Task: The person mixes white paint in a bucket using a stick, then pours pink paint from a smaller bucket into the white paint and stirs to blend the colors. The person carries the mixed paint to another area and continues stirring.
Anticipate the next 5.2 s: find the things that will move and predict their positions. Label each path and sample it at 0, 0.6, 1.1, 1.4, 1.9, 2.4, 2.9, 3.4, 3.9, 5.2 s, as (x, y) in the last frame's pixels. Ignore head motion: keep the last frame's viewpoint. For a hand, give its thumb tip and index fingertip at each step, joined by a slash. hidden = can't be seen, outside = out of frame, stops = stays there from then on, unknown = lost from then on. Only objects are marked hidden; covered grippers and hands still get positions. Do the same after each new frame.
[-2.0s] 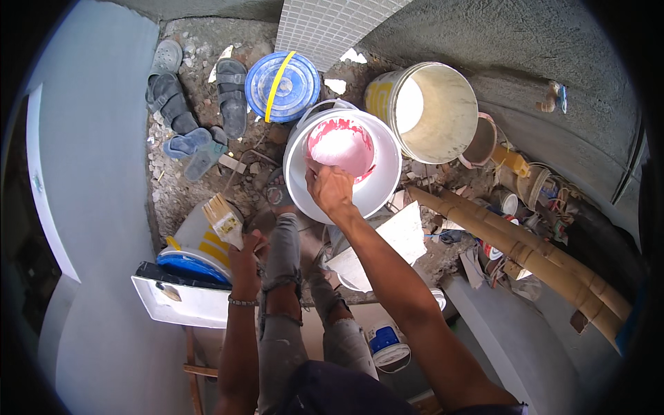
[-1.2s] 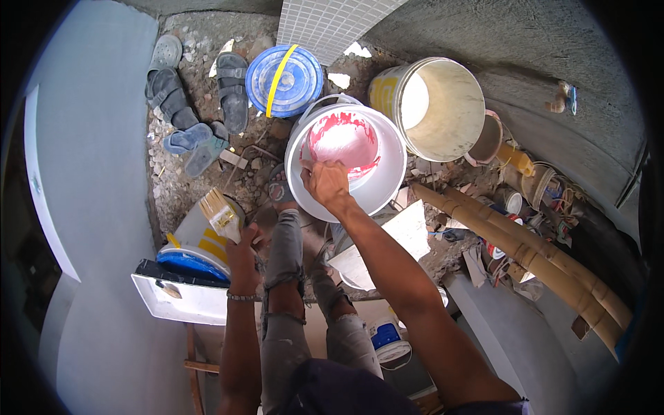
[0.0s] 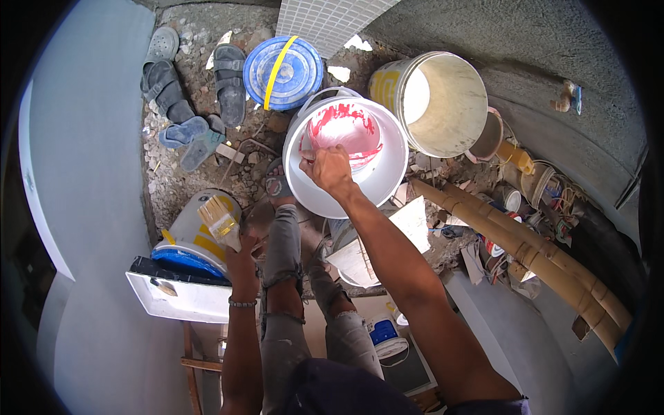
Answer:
small red-stained paint bucket: (343, 135) (341, 135) (342, 134) (340, 148) (342, 167) (337, 169) (339, 147) (344, 138) (347, 139) (331, 143)
white-handled paintbrush: (220, 222) (221, 226) (219, 224) (222, 224) (220, 222) (223, 224) (223, 223) (220, 225) (222, 224) (225, 236)
left hand: (252, 234)/(249, 233) (255, 240)/(254, 240) (253, 238)/(248, 236) (254, 240)/(250, 239) (247, 233)/(252, 240) (247, 236)/(251, 243) (248, 235)/(252, 240) (243, 237)/(246, 243) (246, 235)/(249, 240) (250, 245)/(253, 249)
right hand: (305, 162)/(305, 157) (302, 164)/(303, 159) (309, 166)/(309, 159) (320, 181)/(320, 172) (339, 203)/(348, 197) (343, 202)/(348, 192) (335, 193)/(335, 177) (342, 177)/(337, 163) (349, 173)/(337, 158) (332, 171)/(322, 164)

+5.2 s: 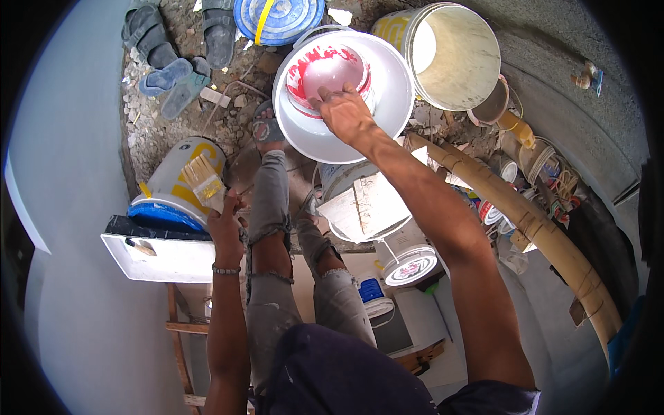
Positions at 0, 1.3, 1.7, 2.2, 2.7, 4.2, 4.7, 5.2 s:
small red-stained paint bucket: (328, 80) (352, 104) (398, 166) (431, 306) (393, 316) (339, 261) (345, 270) (377, 321)
white-handled paintbrush: (204, 183) (166, 165) (168, 163) (210, 176) (300, 231) (328, 230) (332, 246) (339, 266)
left hand: (231, 192)/(235, 196) (196, 179)/(203, 187) (197, 182)/(197, 201) (228, 201)/(219, 223) (298, 250)/(286, 259) (310, 255)/(298, 250) (314, 268)/(302, 273) (333, 289)/(327, 289)
right hand: (327, 110)/(317, 103) (357, 141)/(361, 137) (402, 275)/(401, 264) (415, 356)/(416, 362) (385, 336)/(378, 338) (337, 270)/(331, 269) (340, 280)/(337, 279) (371, 338)/(366, 337)

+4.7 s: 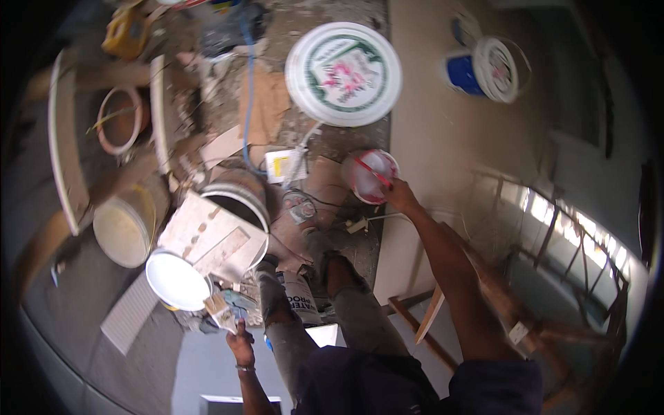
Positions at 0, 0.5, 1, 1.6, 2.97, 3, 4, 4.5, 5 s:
small red-stained paint bucket: (370, 175) (345, 252) (177, 332) (152, 342) (85, 269) (85, 268) (79, 269) stops
white-handled paintbrush: (221, 312) (237, 307) (223, 336) (198, 343) (46, 248) (47, 248) (47, 241) (40, 240) hidden
left hand: (242, 320)/(244, 327) (263, 310)/(264, 312) (237, 329)/(242, 336) (203, 336)/(207, 340) (56, 265)/(46, 255) (55, 265)/(46, 255) (56, 258)/(55, 255) (50, 257)/(51, 253) (47, 253)/(48, 249)
right hand: (382, 187)/(388, 185) (370, 278)/(376, 275) (209, 366)/(215, 356) (167, 362)/(167, 350) (87, 272)/(84, 261) (87, 271)/(84, 261) (73, 271)/(71, 258) (73, 271)/(70, 259) (67, 269)/(65, 261)

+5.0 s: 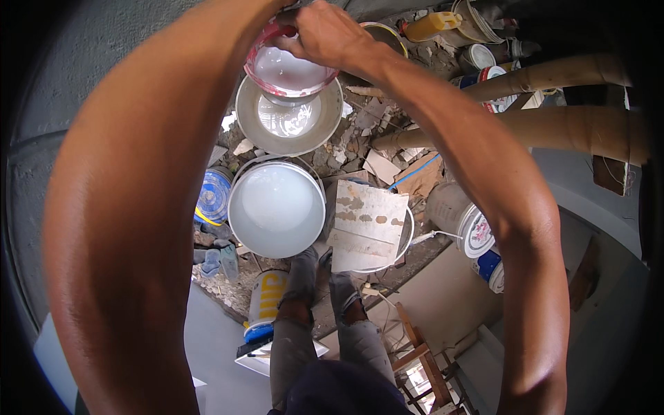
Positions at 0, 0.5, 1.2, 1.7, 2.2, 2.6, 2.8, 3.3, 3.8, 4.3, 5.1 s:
small red-stained paint bucket: (290, 64) (289, 59) (291, 62) (299, 64) (287, 65) (283, 63) (287, 64) (306, 114) (426, 274) (436, 295) (423, 313)
white-handled paintbrush: hidden hidden hidden hidden hidden hidden hidden outside outside outside (332, 204)
left hand: outside outside outside outside outside outside outside outside (258, 6)/outside outside (330, 302)/(324, 295)
right hand: (277, 39)/(280, 29) (278, 28)/(284, 22) (281, 32)/(286, 26) (278, 32)/(289, 29) (273, 42)/(278, 35) (265, 49)/(276, 33) (268, 59)/(279, 40) (311, 146)/(332, 139) (428, 324)/(433, 314) (439, 325)/(435, 328) (423, 318)/(419, 316)

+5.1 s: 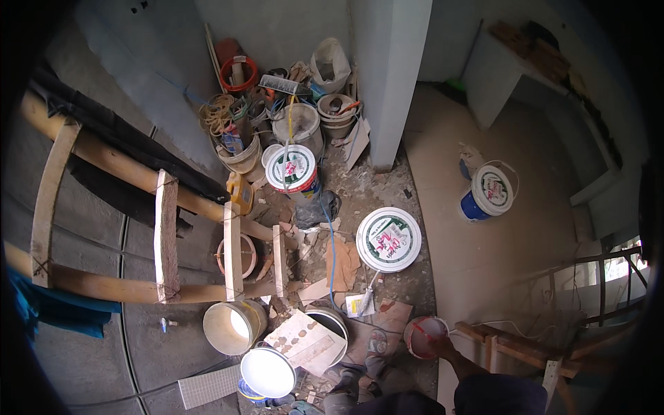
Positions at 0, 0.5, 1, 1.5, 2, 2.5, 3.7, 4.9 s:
small red-stained paint bucket: (426, 337) (431, 336) (438, 338) (451, 339) (464, 321) (482, 284) (511, 248) (460, 282)
white-handled paintbrush: (234, 361) (293, 390) (289, 387) (316, 353) (310, 368) (352, 288) hidden (468, 186)
left hand: (292, 397)/(289, 395) (306, 400)/(305, 402) (307, 397)/(302, 400) (327, 360)/(326, 362) (323, 387)/(318, 385) (356, 297)/(357, 299) (498, 178)/(496, 179) (466, 180)/(461, 176)
right hand: (429, 342)/(430, 341) (432, 345)/(436, 345) (439, 344)/(442, 347) (456, 342)/(455, 347) (477, 321)/(474, 324) (489, 292)/(488, 295) (511, 249)/(514, 253) (460, 273)/(453, 281)

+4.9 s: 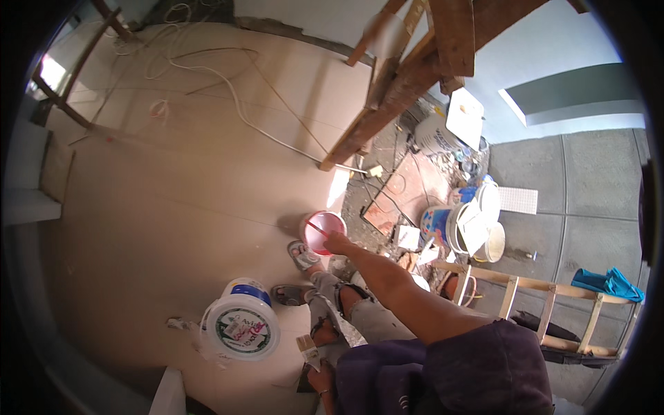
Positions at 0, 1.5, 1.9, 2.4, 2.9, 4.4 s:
small red-stained paint bucket: (323, 232) (305, 218) (305, 218) (304, 219) (303, 223) (300, 226)
white-handled paintbrush: (309, 352) (294, 349) (288, 348) (288, 353) (293, 348) (270, 357)
left hand: (322, 361)/(319, 363) (307, 359)/(301, 363) (301, 359)/(296, 362) (304, 364)/(304, 365) (311, 358)/(312, 357) (291, 362)/(292, 360)
right hand: (324, 244)/(330, 237) (307, 231)/(306, 226) (303, 236)/(303, 229) (307, 235)/(310, 232) stops

